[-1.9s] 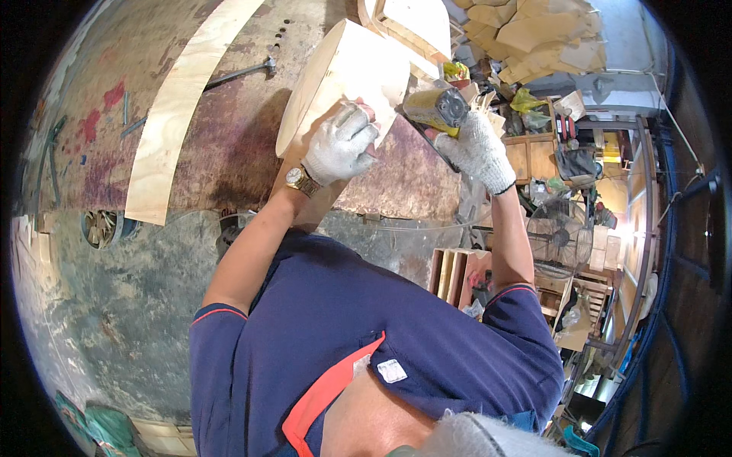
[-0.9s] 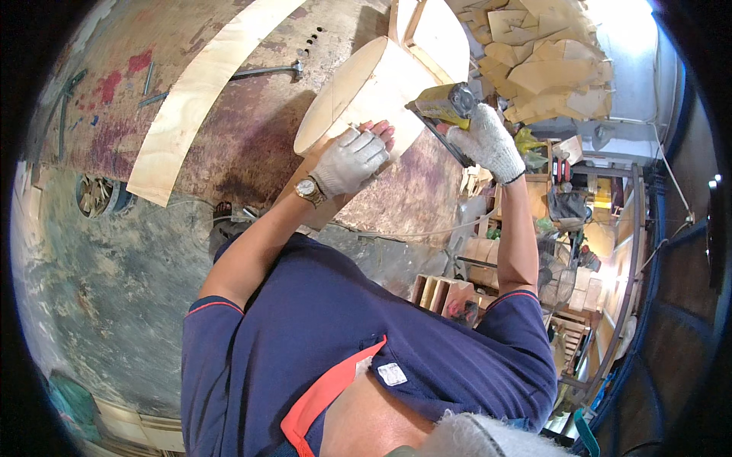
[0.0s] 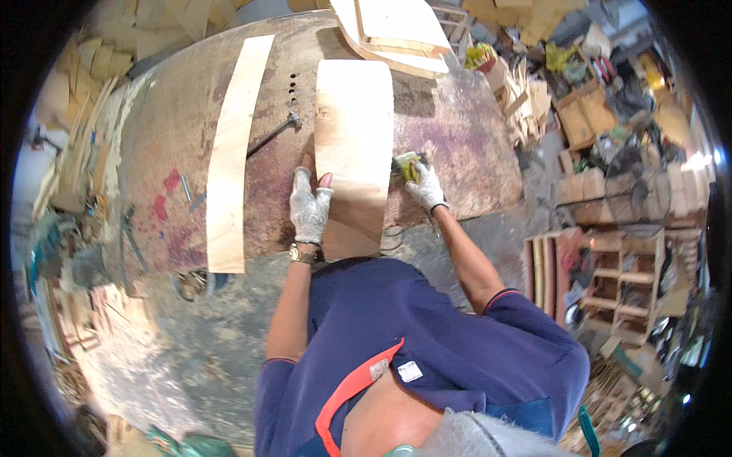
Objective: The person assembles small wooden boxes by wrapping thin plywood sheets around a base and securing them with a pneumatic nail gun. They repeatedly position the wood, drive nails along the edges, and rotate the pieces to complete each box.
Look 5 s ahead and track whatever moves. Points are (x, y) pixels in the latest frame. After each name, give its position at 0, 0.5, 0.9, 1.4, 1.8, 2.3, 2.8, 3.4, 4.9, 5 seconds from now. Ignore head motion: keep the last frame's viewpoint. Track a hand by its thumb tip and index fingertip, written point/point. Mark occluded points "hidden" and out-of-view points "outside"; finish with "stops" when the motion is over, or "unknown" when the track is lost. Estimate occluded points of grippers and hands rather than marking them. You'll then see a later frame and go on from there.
round wooden box wrapped in plywood: (353, 143) (345, 138) (351, 136) (348, 124) (346, 116) (345, 115) (358, 114) (359, 141) (364, 148) (367, 153)
yellow pneumatic nail gun: (409, 168) (417, 183) stops
left hand: (329, 175)/(304, 161) (321, 184)/(307, 178) (314, 163)/(294, 143) (338, 126)/(328, 105) (362, 113)/(356, 90) (322, 70)/(314, 61) (315, 68)/(321, 62) (337, 147)/(318, 115) (361, 105)/(356, 83) (362, 109)/(358, 89)
right hand: (407, 177)/(414, 160) (384, 171)/(377, 181) (357, 161)/(381, 142) (347, 135)/(374, 115) (346, 108)/(366, 97) (355, 75)/(376, 65) (409, 38)/(399, 27) (418, 32)/(426, 29) (374, 213)/(377, 195) (369, 218)/(374, 189)

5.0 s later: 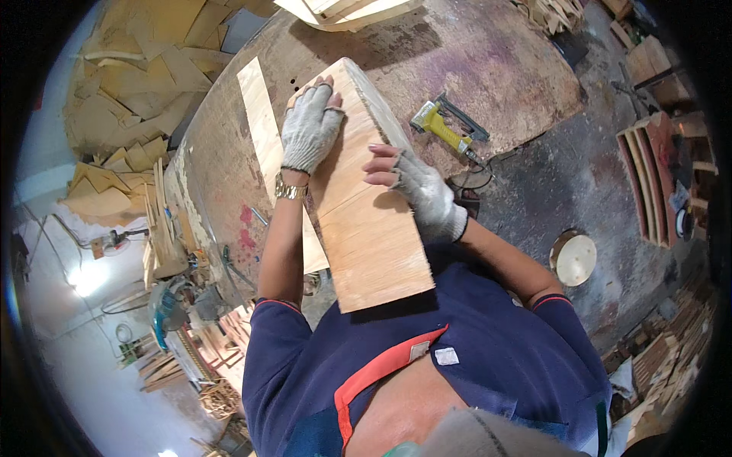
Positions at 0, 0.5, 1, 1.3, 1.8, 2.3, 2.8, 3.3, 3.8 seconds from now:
round wooden box wrapped in plywood: (357, 139) (367, 135) (367, 144) (365, 149) (361, 154) (362, 155) (356, 157) stops
yellow pneumatic nail gun: (447, 126) (447, 126) (447, 126) (447, 126) (431, 114) (420, 62) (392, 80) (380, 98) (368, 109)
left hand: (335, 98)/(325, 79) (339, 88)/(330, 83) (339, 96)/(334, 94) (344, 103)/(341, 92) (354, 104)/(349, 83) (358, 104)/(351, 78) (359, 104)/(349, 83) (369, 97)/(348, 83) (357, 90)/(342, 74)
right hand: (383, 203)/(368, 178) (367, 231)/(360, 225) (356, 265)/(345, 261) (416, 183)/(409, 172) (436, 130)/(440, 102) (412, 83)/(403, 68) (384, 104)/(391, 88) (382, 118)/(390, 99) (386, 122)/(382, 99)

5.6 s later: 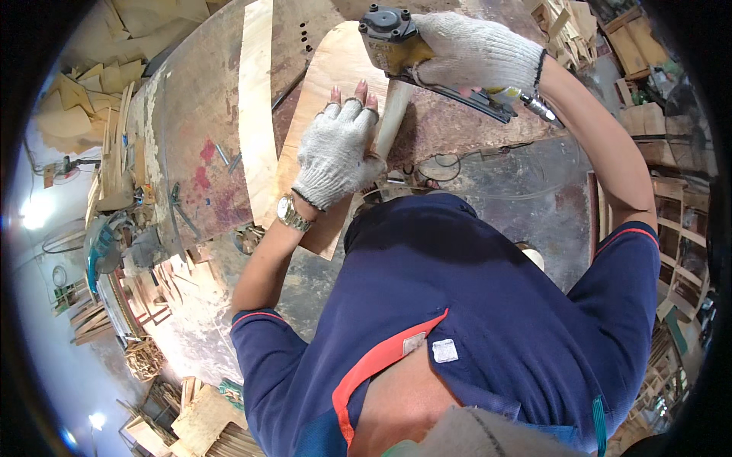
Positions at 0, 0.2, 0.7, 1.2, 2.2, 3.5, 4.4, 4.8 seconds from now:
round wooden box wrapped in plywood: (347, 103) (348, 100) (368, 88) (358, 99) (354, 96) (365, 98) (358, 105) (333, 140)
yellow pneumatic nail gun: (412, 55) (411, 54) (370, 19) (367, 16) (423, 16) (474, 58) (465, 87) (461, 79)
left hand: (368, 160)/(370, 99) (372, 157)/(373, 98) (385, 136)/(366, 96) (382, 124)/(356, 100) (373, 108)/(359, 97) (387, 111)/(350, 90) (440, 209)/(429, 197) (349, 209)/(347, 207)
right hand: (420, 65)/(412, 41) (429, 70)/(419, 40) (390, 33)/(386, 20) (376, 22)/(384, 15) (403, 40)/(413, 18) (442, 83)/(438, 52) (448, 59)/(459, 49) (326, 120)/(308, 69)

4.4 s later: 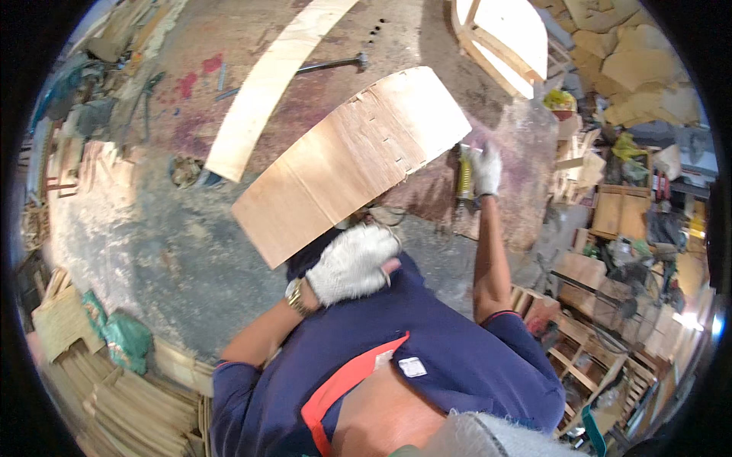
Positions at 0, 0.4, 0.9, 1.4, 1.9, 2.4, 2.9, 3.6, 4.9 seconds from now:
round wooden box wrapped in plywood: (383, 135) (338, 148) (341, 142) (340, 151) (352, 145) (370, 153) (371, 139) (368, 148) (366, 144)
small rectangular plywood offcut: hidden hidden hidden (429, 104) (212, 133) (206, 98) stops
left hand: (393, 267)/(389, 251) (305, 215)/(302, 211) (285, 159)/(273, 146) (383, 153)/(343, 94) (209, 158)/(215, 145) (255, 120)/(272, 128) (283, 94)/(312, 119) (321, 136)/(299, 123) (382, 154)/(390, 122)
right hand: (469, 142)/(482, 139) (351, 128)/(374, 73) (359, 140)/(392, 71) (387, 147)/(387, 126) (381, 143)/(404, 79) (466, 124)/(469, 125) (483, 145)/(460, 154) (420, 180)/(429, 190) (525, 233)/(526, 232)

